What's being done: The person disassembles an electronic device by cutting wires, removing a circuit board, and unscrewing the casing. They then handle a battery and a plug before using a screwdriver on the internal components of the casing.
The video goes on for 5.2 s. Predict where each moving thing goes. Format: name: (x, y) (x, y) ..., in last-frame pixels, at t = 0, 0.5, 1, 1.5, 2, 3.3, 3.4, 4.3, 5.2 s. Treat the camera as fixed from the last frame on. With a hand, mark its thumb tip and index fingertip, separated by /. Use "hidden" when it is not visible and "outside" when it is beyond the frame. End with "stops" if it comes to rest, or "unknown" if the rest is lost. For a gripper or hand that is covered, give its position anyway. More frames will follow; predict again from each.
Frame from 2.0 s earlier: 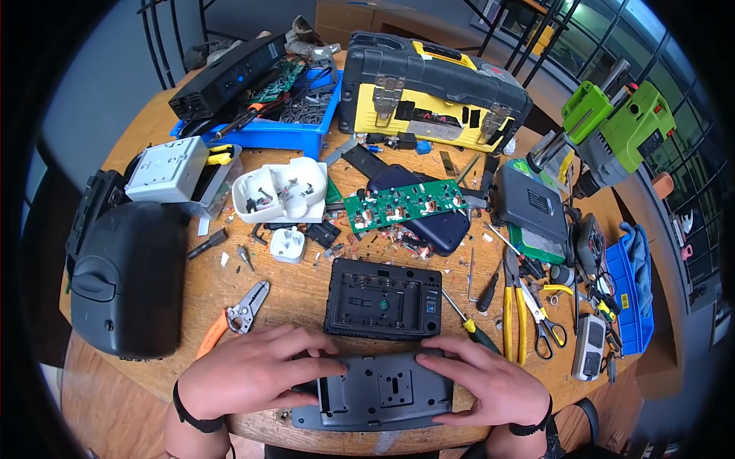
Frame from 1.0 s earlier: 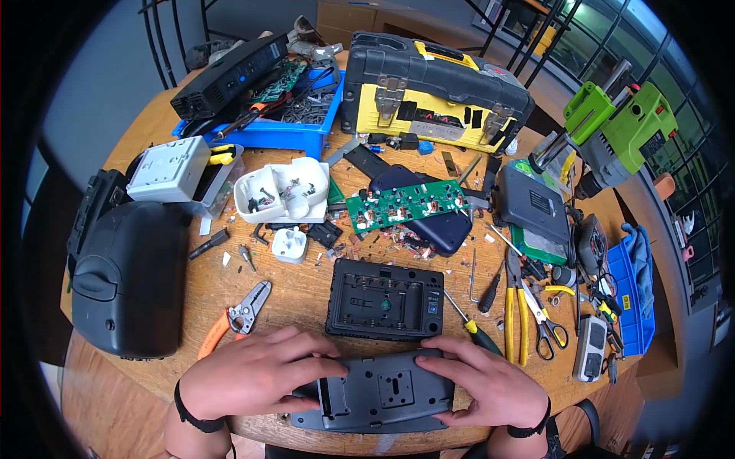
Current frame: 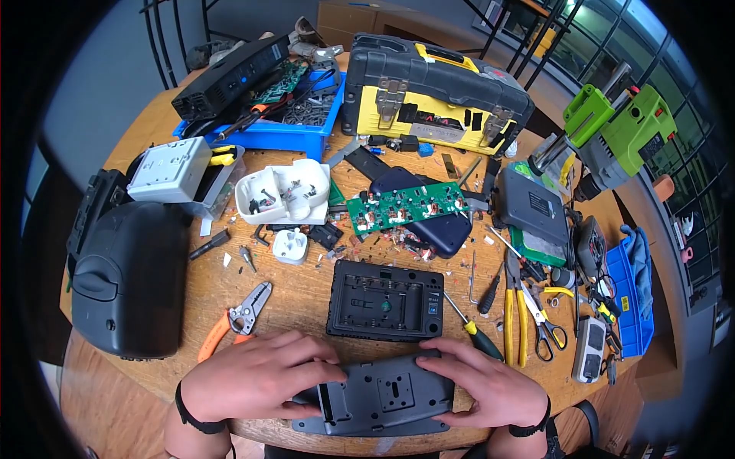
dark gray plastic casing cover: (385, 394) (384, 391) (383, 390) (382, 389) (382, 389) (386, 377) (386, 377) (388, 388) (393, 398)
left hand: (315, 415)/(339, 381) (313, 416)/(338, 374) (323, 437)/(337, 369) (323, 431)/(340, 366) (323, 430)/(341, 366) (319, 416)/(333, 365) (320, 416)/(332, 366) (322, 430)/(332, 372) (320, 442)/(334, 380)
right hand: (436, 416)/(419, 361) (433, 416)/(420, 349) (433, 417)/(419, 349) (431, 416)/(418, 350) (430, 416)/(418, 348) (437, 410)/(434, 357) (437, 408)/(433, 356) (437, 421)/(435, 359) (451, 409)/(432, 371)

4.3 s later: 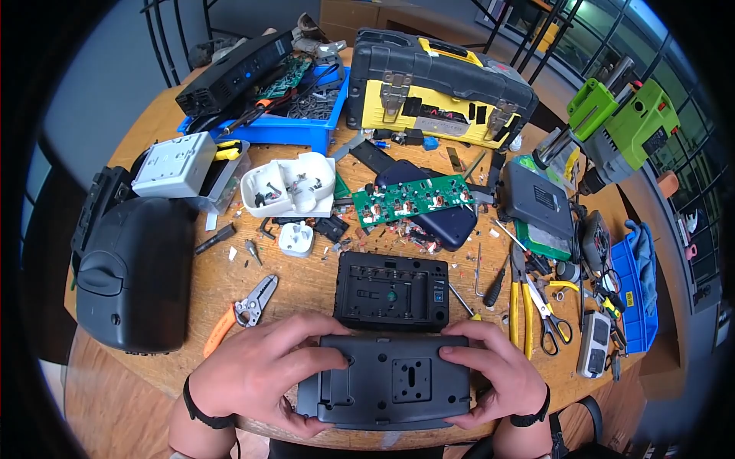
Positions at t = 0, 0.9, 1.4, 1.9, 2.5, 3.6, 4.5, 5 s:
dark gray plastic casing cover: (394, 380) (399, 390) (399, 393) (399, 389) (397, 382) (400, 386) (403, 391) (412, 405)
left hand: (327, 423)/(338, 363) (325, 435)/(340, 371) (325, 443)/(340, 373) (325, 438)/(341, 372) (326, 427)/(339, 365) (327, 433)/(340, 371) (329, 440)/(341, 377) (327, 451)/(342, 404)
right hand: (443, 414)/(441, 350) (456, 402)/(438, 363) (462, 413)/(439, 365) (455, 409)/(441, 363) (447, 417)/(444, 347) (446, 429)/(449, 350) (448, 433)/(454, 355) (457, 444)/(462, 360)

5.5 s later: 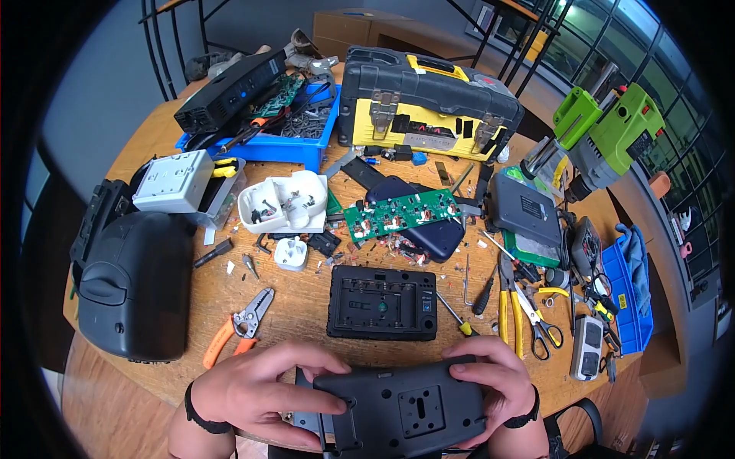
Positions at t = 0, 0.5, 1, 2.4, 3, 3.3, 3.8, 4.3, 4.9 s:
dark gray plastic casing cover: (401, 411) (401, 411) (401, 411) (399, 411) (397, 402) (393, 399) (398, 407) (387, 418) (389, 417)
left hand: (320, 452)/(334, 410) (320, 452)/(334, 411) (320, 452)/(334, 411) (320, 451)/(333, 416) (324, 448)/(334, 395) (325, 441)/(338, 390) (326, 442)/(340, 401) (324, 438)/(348, 410) (333, 444)/(348, 403)

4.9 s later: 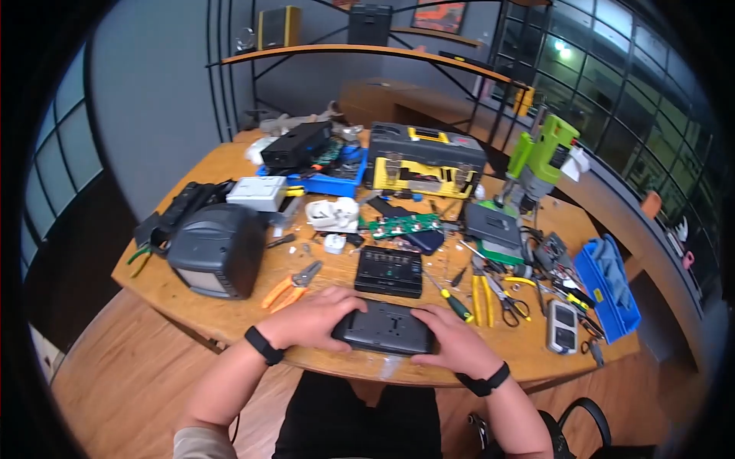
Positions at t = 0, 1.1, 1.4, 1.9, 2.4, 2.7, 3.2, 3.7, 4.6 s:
left hand: (348, 351)/(363, 310) (358, 345)/(380, 299) (358, 346)/(380, 301) (358, 345)/(379, 304) (360, 343)/(373, 311) stops
right hand: (416, 359)/(417, 311) (446, 260)/(448, 261) (441, 258)/(446, 259) (444, 284)/(444, 277) (432, 307)/(430, 297) (427, 310)/(425, 300) stops

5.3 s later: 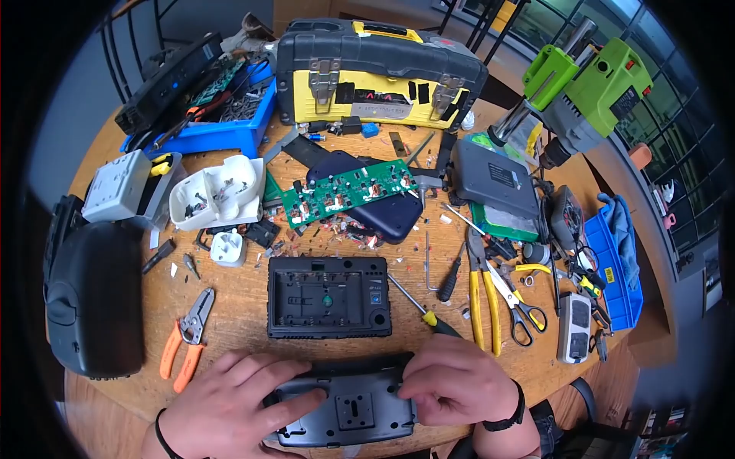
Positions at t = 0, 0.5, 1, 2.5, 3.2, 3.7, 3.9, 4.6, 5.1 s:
left hand: outside/(312, 400) outside (400, 443)/(404, 430) (417, 443)/(421, 422) (418, 440)/(423, 420) (428, 429)/(435, 408) (422, 434)/(432, 412) (430, 428)/(441, 400) (445, 441)/(450, 405)
right hand: (412, 394)/(404, 392) (416, 450)/outside outside outside outside outside outside outside outside

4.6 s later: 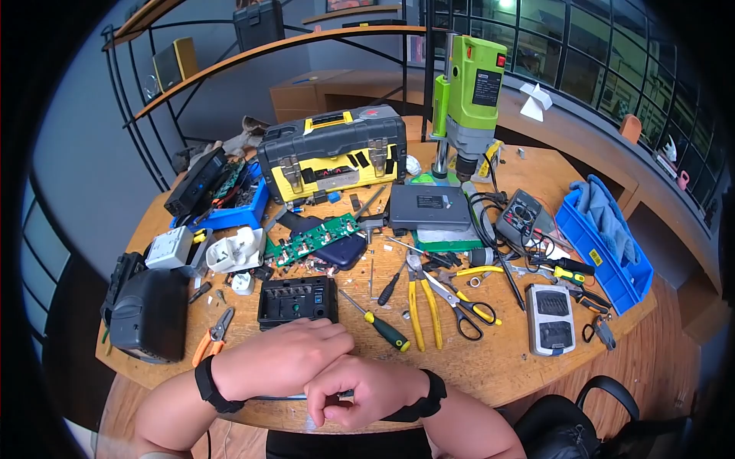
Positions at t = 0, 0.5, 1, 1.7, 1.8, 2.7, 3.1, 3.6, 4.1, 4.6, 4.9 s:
dark gray plastic casing cover: (308, 369) (308, 369) (308, 369) (308, 369) (308, 369) (308, 369) (308, 369) (308, 378) (313, 384) stops
left hand: (333, 377)/(340, 355) (344, 389)/(350, 362) (338, 394)/(347, 367) (347, 391)/(346, 366) (346, 390)/(345, 365) (271, 364)/(282, 356) (252, 357)/(253, 346) (259, 387)/(264, 350) (260, 400)/(271, 359) stops
right hand: (328, 414)/(320, 425) (331, 418)/(324, 427) (327, 426)/(322, 435) (330, 421)/(327, 431) (331, 419)/(327, 430) (337, 368)/(328, 364) (337, 342)/(327, 331) (331, 352)/(323, 342) stops

